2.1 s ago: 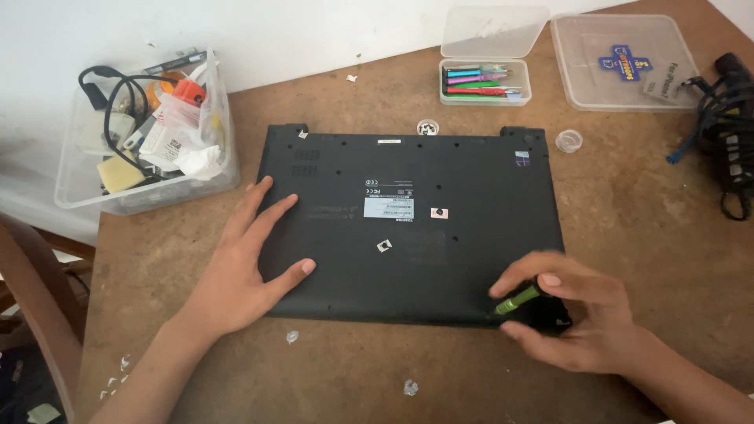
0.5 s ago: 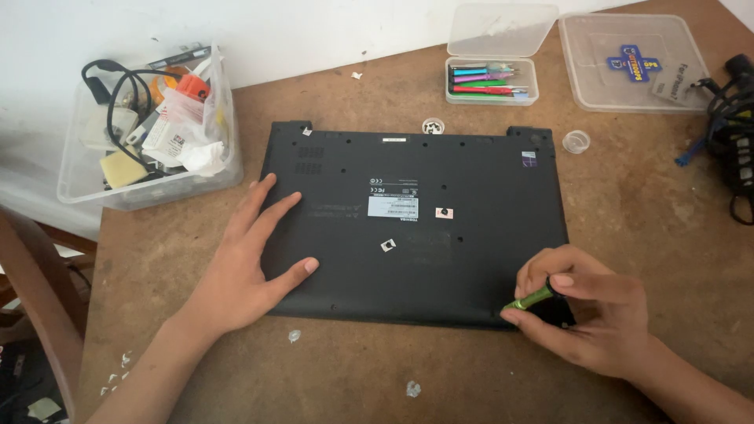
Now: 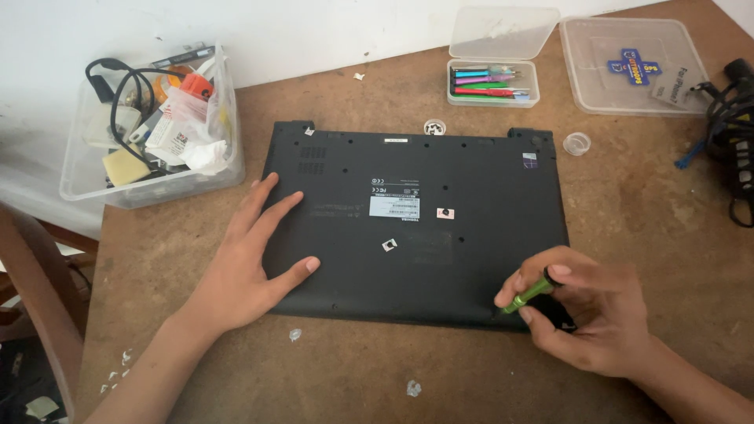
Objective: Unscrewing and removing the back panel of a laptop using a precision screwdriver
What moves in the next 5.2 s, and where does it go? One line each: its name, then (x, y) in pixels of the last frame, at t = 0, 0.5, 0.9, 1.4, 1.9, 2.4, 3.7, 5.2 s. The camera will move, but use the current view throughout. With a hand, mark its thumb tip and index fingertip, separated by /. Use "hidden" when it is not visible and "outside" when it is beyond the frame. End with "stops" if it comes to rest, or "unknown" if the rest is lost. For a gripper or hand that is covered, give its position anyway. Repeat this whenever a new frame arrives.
right hand: (528, 313)/(557, 273) (520, 315)/(556, 276) (516, 326)/(553, 284) (512, 318)/(545, 285) (508, 323)/(543, 278) (523, 310)/(542, 273) (518, 310)/(544, 265) (519, 310)/(543, 263)

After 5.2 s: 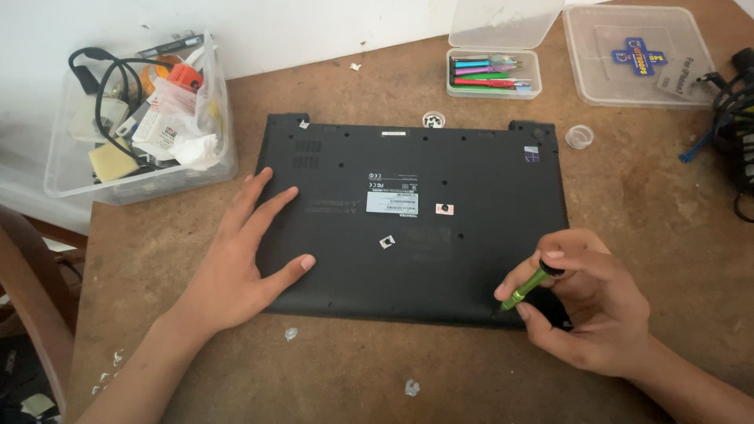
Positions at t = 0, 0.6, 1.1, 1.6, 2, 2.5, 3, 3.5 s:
green precision screwdriver: (528, 285) (543, 282) (575, 193) (523, 115) (553, 99) (619, 122) (641, 115) (712, 122)
tiny screw: hidden (498, 319) (504, 256) (470, 169) hidden hidden hidden hidden
left hand: (309, 261)/(294, 192) (308, 260)/(294, 192) (355, 275)/(348, 210) (471, 201)/(475, 178) (452, 161)/(459, 158) (429, 109)/(434, 112) (415, 105)/(421, 108) (301, 183)/(304, 150)
right hand: (520, 308)/(547, 262) (527, 305)/(567, 255) (557, 214)/(630, 139) (510, 129)/(571, 59) (537, 117)/(607, 48) (600, 134)/(674, 78) (622, 114)/(698, 64) (709, 91)/(715, 87)

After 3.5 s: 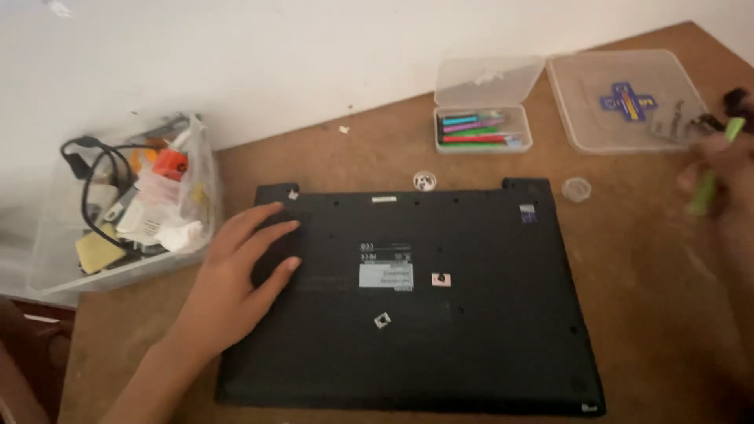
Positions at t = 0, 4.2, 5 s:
green precision screwdriver: (714, 171) hidden (278, 291)
left hand: (292, 259)/(294, 224) (239, 268)/(259, 232) (251, 273)/(266, 233)

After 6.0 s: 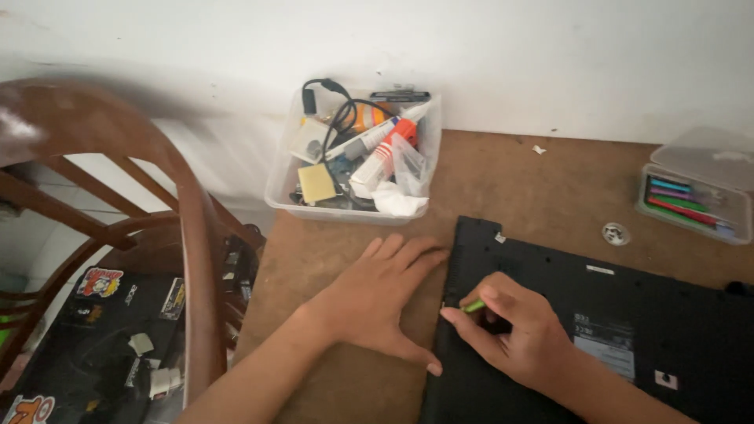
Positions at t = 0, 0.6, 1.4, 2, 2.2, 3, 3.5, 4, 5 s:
left hand: (436, 378)/(445, 254) (438, 377)/(451, 254) (438, 374)/(451, 259) (420, 339)/(440, 256) (423, 339)/(440, 261) (425, 338)/(441, 261) stops
right hand: (452, 319)/(487, 279) (443, 321)/(464, 297) (452, 318)/(466, 285) (457, 317)/(472, 280) (457, 317)/(471, 281) (458, 322)/(469, 284) (467, 308)/(484, 262) (467, 321)/(474, 283) (469, 326)/(473, 289)

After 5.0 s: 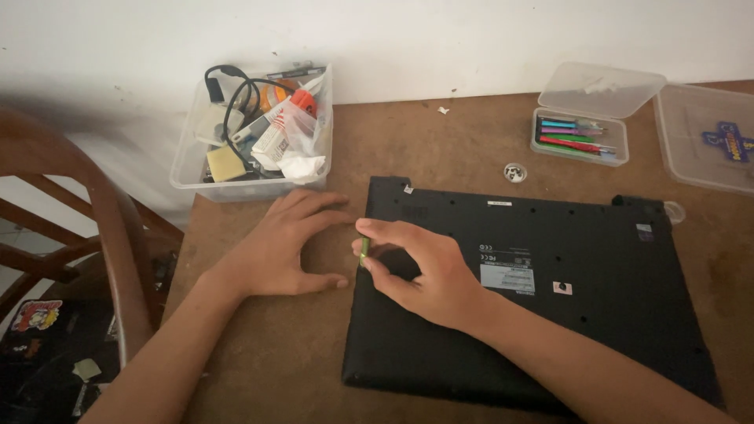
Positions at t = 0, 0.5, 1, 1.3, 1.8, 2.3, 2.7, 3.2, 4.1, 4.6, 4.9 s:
left hand: (344, 287)/(351, 222) (343, 285)/(351, 222) (345, 299)/(356, 221) (355, 331)/(364, 217) stops
right hand: (366, 264)/(358, 225) (369, 259)/(368, 216) (372, 258)/(376, 208) (372, 257)/(374, 206) (364, 263)/(368, 213) stops

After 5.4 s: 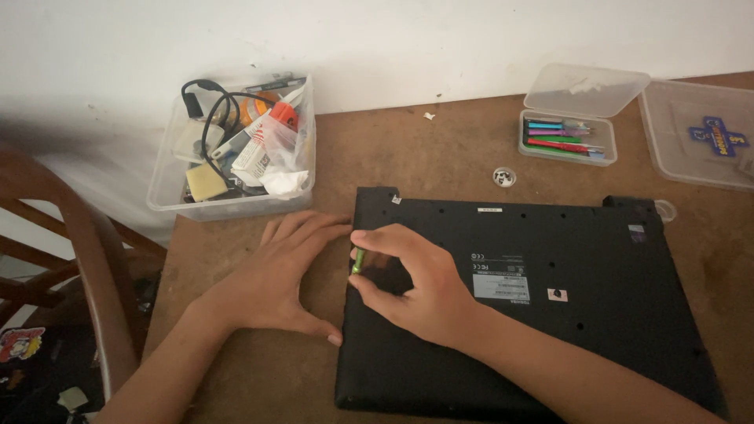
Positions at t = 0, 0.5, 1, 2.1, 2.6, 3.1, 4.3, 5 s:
right hand: (356, 277)/(354, 230) (360, 280)/(362, 227) (359, 278)/(367, 229) (356, 282)/(363, 231) (356, 270)/(351, 225) (353, 275)/(352, 236) (355, 275)/(355, 239) (341, 298)/(347, 246)

